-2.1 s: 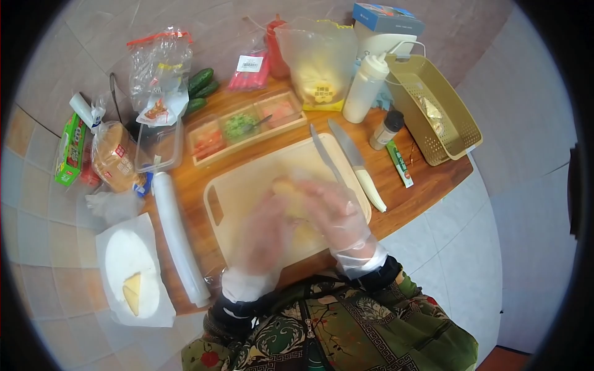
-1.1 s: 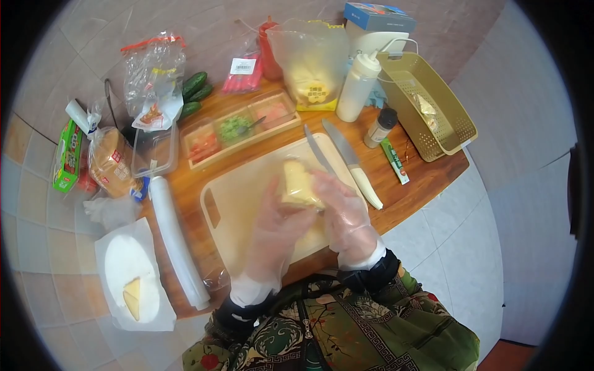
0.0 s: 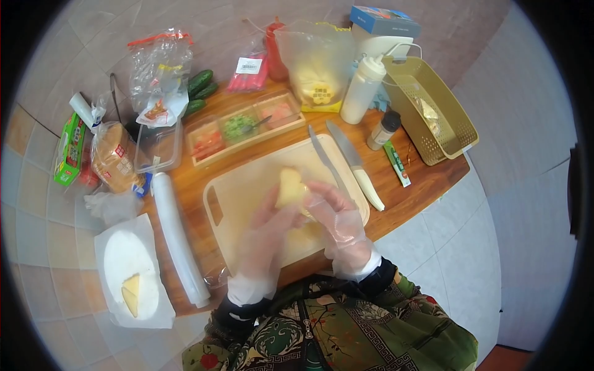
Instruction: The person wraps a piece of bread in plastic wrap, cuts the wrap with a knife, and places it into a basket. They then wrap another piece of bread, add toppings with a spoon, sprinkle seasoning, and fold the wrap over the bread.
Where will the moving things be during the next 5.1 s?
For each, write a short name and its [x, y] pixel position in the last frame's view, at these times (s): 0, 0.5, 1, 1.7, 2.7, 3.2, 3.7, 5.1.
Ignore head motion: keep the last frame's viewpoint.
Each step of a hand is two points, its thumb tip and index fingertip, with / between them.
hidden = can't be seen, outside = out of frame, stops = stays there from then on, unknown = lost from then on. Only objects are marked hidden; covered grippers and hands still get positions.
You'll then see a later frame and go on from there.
plastic-wrapped bread piece: [292, 190] [305, 197] [329, 183] [403, 158] [466, 124] [448, 138] [449, 143] hidden
left hand: [292, 210]/[288, 187] [306, 220]/[293, 185] [312, 216]/[295, 181] [408, 177]/[392, 154] [405, 178]/[399, 154] [404, 179]/[396, 160] [393, 189]/[393, 166] [346, 185]/[346, 168]
right hand: [308, 200]/[301, 187] [320, 214]/[313, 188] [343, 185]/[332, 173] [417, 159]/[403, 144] [470, 132]/[463, 112] [453, 137]/[443, 130] [451, 140]/[448, 137] [405, 174]/[401, 155]

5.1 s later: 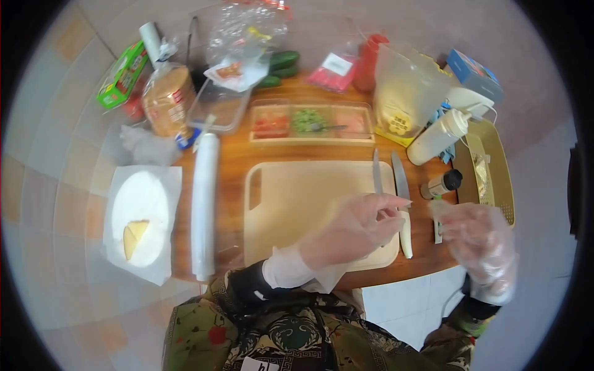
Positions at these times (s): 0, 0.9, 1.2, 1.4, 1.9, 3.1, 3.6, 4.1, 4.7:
roll of plastic wrap: [203, 206] [198, 208] [200, 205] [201, 204] [192, 198] [184, 203] [186, 207] stops
left hand: [397, 223]/[401, 206] [201, 195]/[184, 174] [209, 192]/[184, 169] [212, 194]/[189, 172] [201, 196]/[201, 184] [191, 211]/[193, 195] [191, 220]/[196, 197] [189, 218]/[193, 196] [193, 215]/[195, 193]
right hand: [453, 236]/[456, 216] [254, 208]/[247, 200] [253, 201]/[249, 193] [250, 193]/[247, 188] [234, 157]/[236, 151] [224, 137]/[229, 152] [214, 152]/[222, 163] [221, 137]/[224, 151] [222, 146]/[220, 157]

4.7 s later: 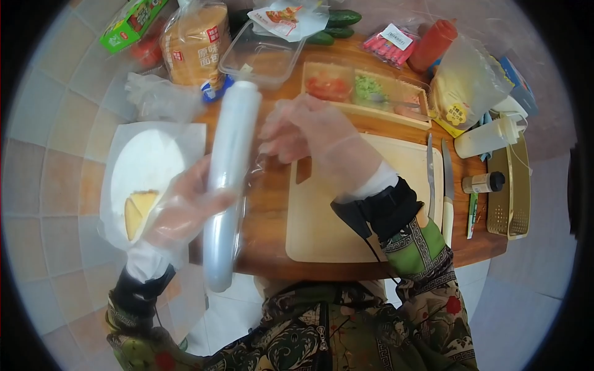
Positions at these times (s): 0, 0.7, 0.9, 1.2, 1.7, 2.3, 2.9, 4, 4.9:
roll of plastic wrap: [227, 185] [235, 191] [234, 190] [233, 192] [232, 193] [229, 196] stops
left hand: [233, 196]/[232, 163] [243, 193]/[235, 166] [236, 177]/[227, 141] [267, 119]/[280, 94] [266, 121]/[278, 111] [269, 131]/[270, 117] [265, 127]/[263, 124] [263, 126]/[270, 119] [259, 130]/[271, 119]
right hand: [287, 104]/[278, 118] [279, 113]/[280, 129] [278, 115]/[278, 130] [276, 115]/[276, 127] [276, 115]/[277, 126] [278, 115]/[276, 133] [250, 230]/[247, 222] [258, 274]/[261, 278] [292, 278]/[286, 271]

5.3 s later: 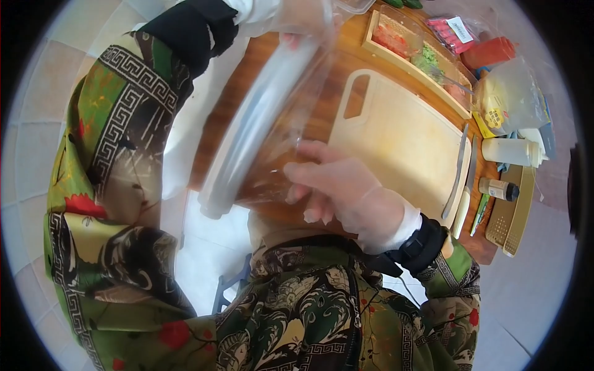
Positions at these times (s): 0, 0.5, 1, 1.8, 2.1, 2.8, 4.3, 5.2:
roll of plastic wrap: [253, 118] [256, 119] [255, 120] [257, 122] [259, 123] [259, 125] [271, 109] [260, 103]
left hand: [332, 48]/[331, 43] [327, 46]/[323, 42] [330, 46]/[331, 41] [327, 50]/[326, 44] [328, 50]/[325, 43] [324, 45]/[318, 41] outside outside
right hand: [296, 169]/[297, 150] [284, 213]/[275, 202] [266, 200]/[283, 222] [291, 222]/[291, 225] [299, 227]/[295, 229] [321, 172]/[317, 155] [282, 208]/[268, 202] [222, 227]/[236, 222]

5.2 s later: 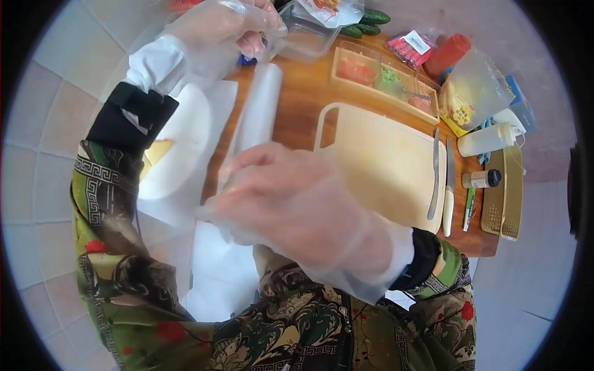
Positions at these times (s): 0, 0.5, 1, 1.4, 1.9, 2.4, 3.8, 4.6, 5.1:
roll of plastic wrap: [249, 144] [257, 136] [264, 133] [243, 138] [303, 128] [305, 153] [301, 156] stops
left hand: [275, 6]/[274, 10] outside outside outside [414, 37]/[406, 38] [427, 113]/[418, 105] [416, 123]/[409, 122] [356, 138]/[356, 136] [359, 137]/[355, 134]
right hand: [226, 215]/[235, 218] [201, 172]/[241, 169] [220, 131]/[212, 136] [252, 103]/[232, 95] [478, 216]/[453, 218] [443, 230]/[436, 244] [412, 166]/[409, 147] [424, 171]/[422, 149] [451, 182]/[457, 167]

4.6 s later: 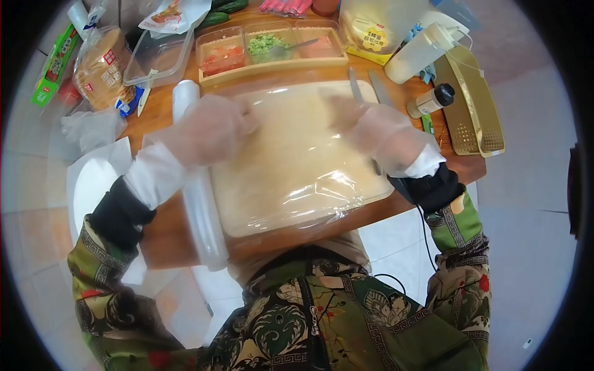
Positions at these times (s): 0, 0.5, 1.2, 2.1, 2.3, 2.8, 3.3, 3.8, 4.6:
white-handled kitchen knife: [381, 93] [389, 112] [398, 119] [239, 183] [245, 180] [238, 173] [237, 169] [236, 162] [236, 151]
left hand: [241, 132]/[243, 129] [243, 130]/[240, 128] [231, 134]/[237, 125] [209, 157]/[220, 151] [210, 160]/[223, 153] [212, 163]/[224, 157] [211, 164]/[222, 160] [208, 163]/[225, 156] [210, 184]/[229, 179]
right hand: [339, 127]/[332, 101] [386, 122]/[389, 100] [392, 155]/[401, 106] [269, 198]/[267, 158] [271, 195]/[271, 160] [273, 203]/[265, 161] [273, 216]/[266, 160] [275, 213]/[268, 154] [269, 207]/[263, 141]

